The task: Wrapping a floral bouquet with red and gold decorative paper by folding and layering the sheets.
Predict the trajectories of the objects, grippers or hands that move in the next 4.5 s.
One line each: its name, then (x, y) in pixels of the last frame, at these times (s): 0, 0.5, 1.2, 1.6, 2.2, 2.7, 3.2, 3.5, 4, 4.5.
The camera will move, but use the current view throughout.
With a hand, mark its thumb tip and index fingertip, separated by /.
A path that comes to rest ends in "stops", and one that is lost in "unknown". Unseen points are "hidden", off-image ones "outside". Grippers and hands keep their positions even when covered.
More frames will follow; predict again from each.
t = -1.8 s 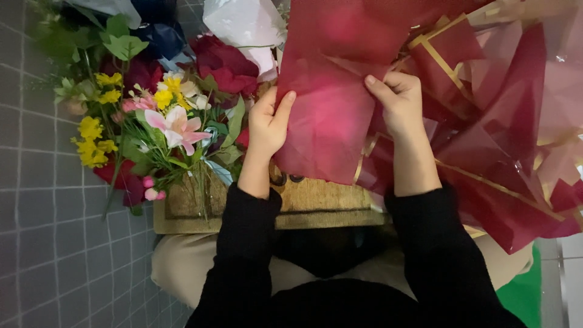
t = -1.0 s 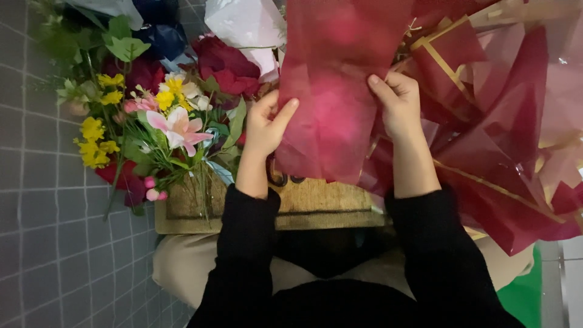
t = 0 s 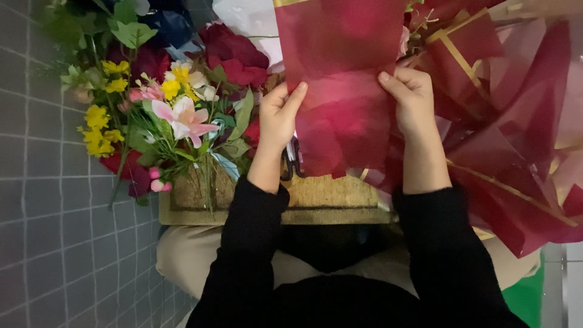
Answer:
right hand: (382, 76)/(386, 96) (383, 70)/(376, 82) (364, 85)/(364, 91) (363, 85)/(364, 92) (362, 85)/(363, 91) (365, 85)/(365, 91) (366, 82)/(365, 83) (370, 80)/(369, 87) (369, 77)/(369, 88) (369, 73)/(367, 81)

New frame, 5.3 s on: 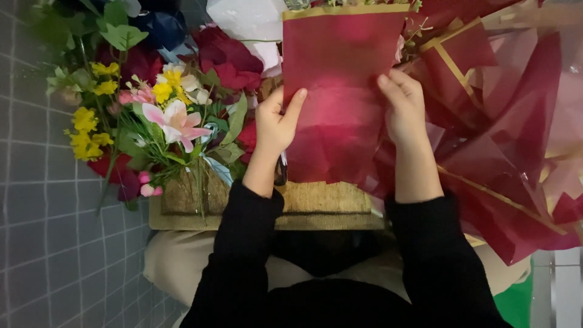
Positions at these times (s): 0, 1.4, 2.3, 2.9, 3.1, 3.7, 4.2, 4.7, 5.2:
left hand: (304, 92)/(306, 101) (303, 94)/(310, 106) (304, 97)/(309, 96) (300, 91)/(308, 104) (299, 91)/(308, 106) (296, 90)/(301, 114) (298, 90)/(299, 114) (298, 90)/(302, 115) (289, 87)/(297, 101)
right hand: (382, 73)/(370, 82) (387, 69)/(375, 83) (383, 72)/(377, 83) (383, 71)/(379, 103) (385, 71)/(382, 103) (385, 72)/(384, 105) (385, 73)/(385, 106) (387, 72)/(385, 105) (375, 84)/(376, 106)

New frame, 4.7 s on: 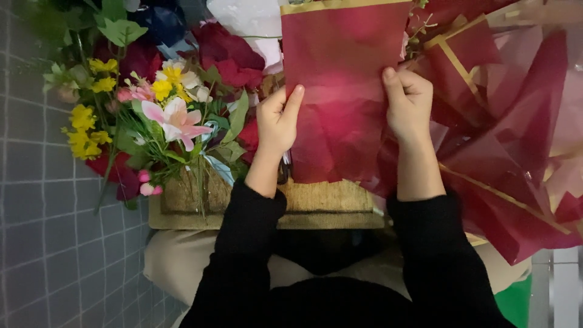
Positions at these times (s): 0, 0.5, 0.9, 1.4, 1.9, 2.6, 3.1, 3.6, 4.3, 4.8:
red wrapping sheet with gold edge: (340, 92) (331, 86) (346, 67) (353, 73) (345, 69) (343, 68) (342, 68) (328, 65) (336, 68) (338, 70)
left hand: (300, 86)/(304, 112) (290, 84)/(299, 98) (303, 92)/(314, 98) (308, 93)/(309, 115) (300, 86)/(308, 105) (301, 87)/(295, 117) (301, 86)/(287, 118) (278, 74)/(288, 98) (302, 89)/(300, 103) (301, 88)/(300, 105)
right hand: (390, 68)/(388, 102) (377, 81)/(378, 103) (399, 69)/(393, 95) (391, 75)/(388, 97) (376, 78)/(373, 96) (375, 79)/(373, 98) (377, 84)/(375, 99) (361, 92)/(362, 105) (372, 89)/(370, 108) (375, 91)/(372, 110)

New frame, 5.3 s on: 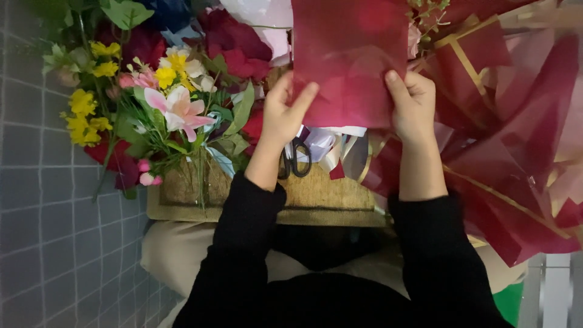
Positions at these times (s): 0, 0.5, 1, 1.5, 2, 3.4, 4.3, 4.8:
red wrapping sheet with gold edge: (350, 53) (348, 52) (348, 51) (348, 50) (342, 52) (348, 76) (356, 98) (348, 95)
left hand: (319, 83)/(315, 81) (316, 81)/(314, 100) (312, 78)/(312, 103) (333, 91)/(318, 80) (324, 86)/(309, 76) (318, 114)/(323, 104) (310, 88)/(319, 85) (308, 86)/(314, 98)
right hand: (387, 71)/(383, 96) (393, 69)/(393, 104) (389, 70)/(392, 105) (392, 69)/(387, 101) (381, 74)/(380, 103) (401, 81)/(430, 23) (389, 77)/(435, 31) (374, 84)/(406, 37)

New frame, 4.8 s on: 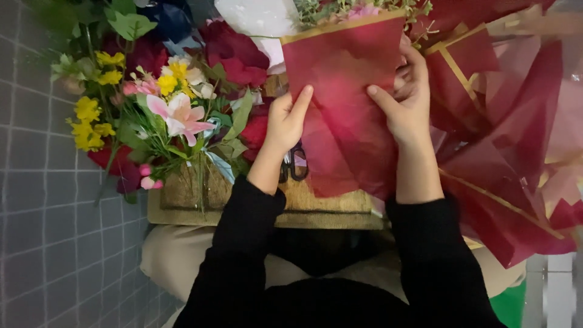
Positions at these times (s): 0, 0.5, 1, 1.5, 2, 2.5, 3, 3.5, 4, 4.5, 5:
left hand: (307, 93)/(313, 105) (306, 90)/(301, 112) (305, 86)/(292, 121) (299, 87)/(292, 121) (302, 91)/(291, 115) (305, 91)/(290, 116) (301, 89)/(291, 113) (300, 85)/(312, 96) (302, 85)/(311, 94) (301, 85)/(305, 86) (300, 85)/(299, 81)
right hand: (371, 91)/(400, 46) (368, 83)/(406, 54) (357, 93)/(359, 83) (359, 93)/(364, 80) (359, 107)/(372, 73) (356, 118)/(381, 66) (355, 118)/(380, 64) (347, 115)/(384, 55) (350, 115)/(394, 48) (358, 109)/(360, 84) (365, 103)/(377, 58)

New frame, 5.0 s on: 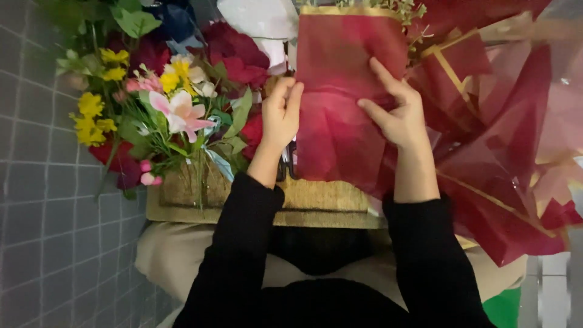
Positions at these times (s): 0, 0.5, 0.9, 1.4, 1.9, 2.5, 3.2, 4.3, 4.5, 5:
red wrapping sheet with gold edge: (346, 97) (345, 92) (337, 86) (344, 91) (344, 92) (342, 94) (345, 94) (333, 111) stops
left hand: (300, 89)/(299, 85) (302, 88)/(302, 89) (288, 83)/(290, 84) (306, 91)/(307, 83) (302, 89)/(308, 88) (297, 90)/(301, 105) (306, 89)/(290, 65) (353, 153)/(359, 122) (350, 154)/(352, 93) (341, 137)/(356, 107)
right hand: (363, 107)/(374, 64) (357, 109)/(408, 41) (370, 107)/(384, 69) (363, 110)/(373, 68) (362, 114)/(379, 63) (360, 118)/(380, 64) (361, 114)/(380, 60) (314, 135)/(333, 133) (323, 144)/(348, 70) (312, 202)/(324, 172)

